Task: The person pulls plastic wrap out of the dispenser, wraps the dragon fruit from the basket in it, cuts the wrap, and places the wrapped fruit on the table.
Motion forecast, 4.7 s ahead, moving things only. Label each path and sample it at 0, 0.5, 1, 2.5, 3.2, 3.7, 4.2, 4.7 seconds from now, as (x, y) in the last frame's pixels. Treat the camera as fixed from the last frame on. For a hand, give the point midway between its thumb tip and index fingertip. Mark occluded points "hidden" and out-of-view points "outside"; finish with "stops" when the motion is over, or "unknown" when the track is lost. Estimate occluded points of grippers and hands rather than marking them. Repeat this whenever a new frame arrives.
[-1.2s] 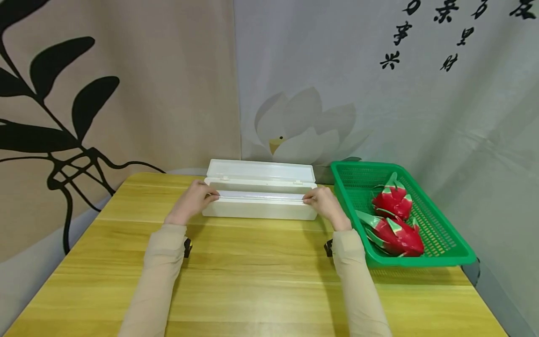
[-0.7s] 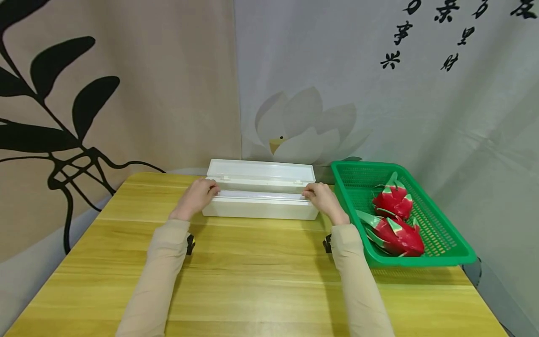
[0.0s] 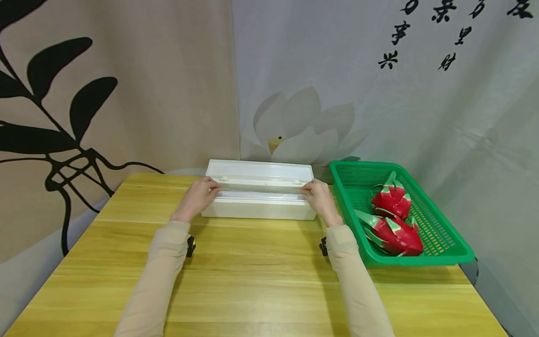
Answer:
clear plastic wrap sheet: (260, 193) (261, 190) (261, 188) (262, 180) (263, 177) (262, 174) stops
left hand: (217, 190) (216, 183) (216, 179) (212, 165) (210, 159) (208, 154) (207, 148) (208, 145)
right hand: (296, 191) (296, 186) (298, 183) (304, 170) (308, 164) (310, 158) (312, 152) (315, 149)

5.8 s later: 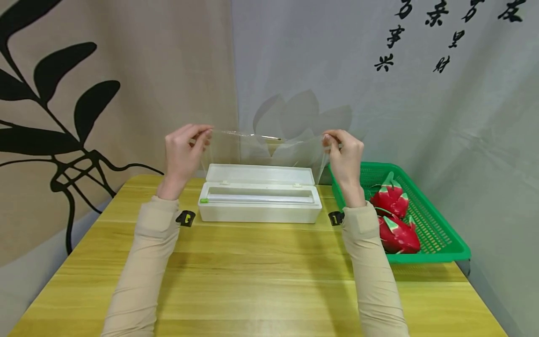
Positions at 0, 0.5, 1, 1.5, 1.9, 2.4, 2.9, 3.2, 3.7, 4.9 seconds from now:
clear plastic wrap sheet: (265, 162) (265, 158) (267, 155) (267, 152) (266, 150) (267, 150) (267, 177) (266, 211) (261, 253) (260, 263)
left hand: (207, 130) (206, 122) (206, 113) (205, 106) (202, 101) (198, 106) (186, 164) (178, 222) (181, 294) (191, 322)
right hand: (319, 135) (320, 126) (324, 120) (325, 112) (327, 108) (331, 111) (348, 177) (354, 235) (334, 298) (321, 314)

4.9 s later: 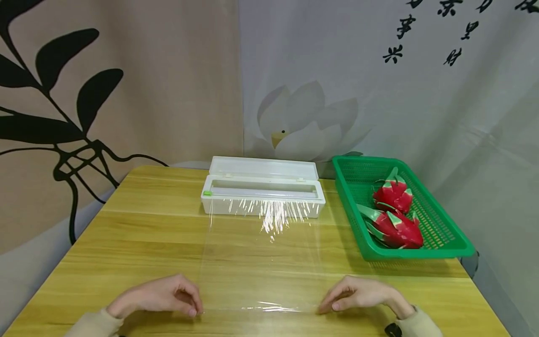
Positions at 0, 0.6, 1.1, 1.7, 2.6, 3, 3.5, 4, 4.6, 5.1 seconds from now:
clear plastic wrap sheet: (262, 256) (263, 259) (266, 267) stops
red dragon fruit with long green leaves: (396, 228) (396, 228) (396, 228) (396, 228) (393, 226) (393, 225) (391, 224) (393, 216) (392, 200) (379, 196)
left hand: (193, 313) (197, 311) (202, 323) (208, 314) stops

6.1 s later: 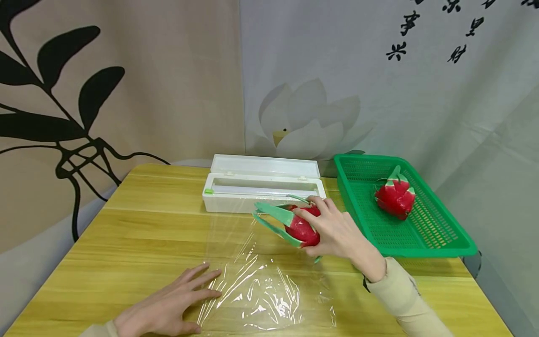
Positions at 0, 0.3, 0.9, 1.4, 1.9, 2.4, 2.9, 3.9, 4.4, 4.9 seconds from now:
clear plastic wrap sheet: (266, 268) (266, 268) (266, 268) (266, 268) (266, 268) (265, 268) (265, 266) (263, 251) (264, 247) (265, 246)
red dragon fruit with long green leaves: (303, 226) (285, 241) (270, 256) stops
left hand: (208, 313) (209, 313) (209, 313) (209, 312) (206, 315) (199, 331) (202, 322) (217, 270) (239, 234) (250, 238)
right hand: (292, 230) (275, 246) (261, 262) (254, 265) (281, 274) (315, 318) (320, 315) (296, 253) (294, 252) (287, 271)

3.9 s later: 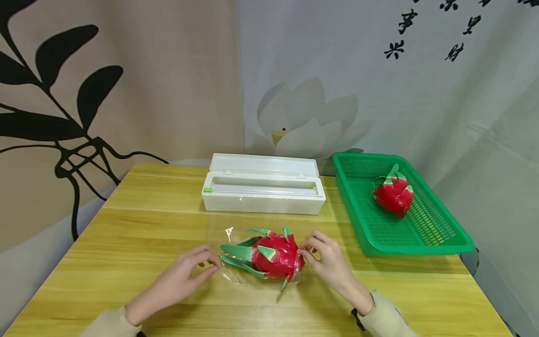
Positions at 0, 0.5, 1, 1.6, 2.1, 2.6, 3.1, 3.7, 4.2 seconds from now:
clear plastic wrap sheet: (262, 249) (264, 245) (264, 245) (264, 245) (264, 244) (264, 237) (264, 229) stops
red dragon fruit with long green leaves: (270, 256) (270, 256) (271, 254) (272, 254) (272, 251) (274, 244) (273, 235) (274, 227) (274, 228)
left hand: (216, 268) (238, 233) (249, 236) (251, 259) (250, 253) (253, 245) (255, 232) (257, 221) (254, 232)
right hand: (295, 251) (293, 250) (286, 269) (286, 267) (289, 260) (290, 249) (288, 234) (290, 220) (293, 220)

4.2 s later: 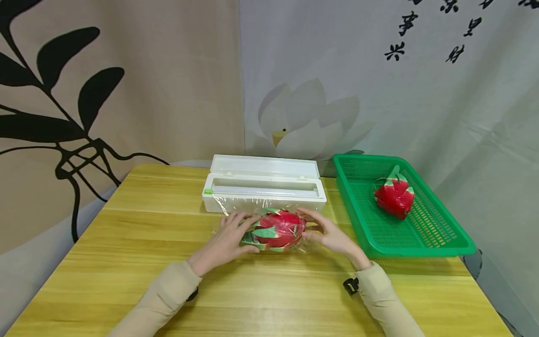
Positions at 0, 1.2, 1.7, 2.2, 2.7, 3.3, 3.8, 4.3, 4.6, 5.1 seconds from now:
clear plastic wrap sheet: (265, 227) (265, 242) (266, 246) stops
red dragon fruit with long green leaves: (275, 229) (274, 251) (274, 254) stops
left hand: (255, 234) (252, 248) (250, 250) (221, 200) (212, 188) stops
right hand: (293, 221) (290, 236) (290, 237) (283, 211) (244, 189) (211, 194) (207, 197) (214, 197) (216, 197) (218, 198)

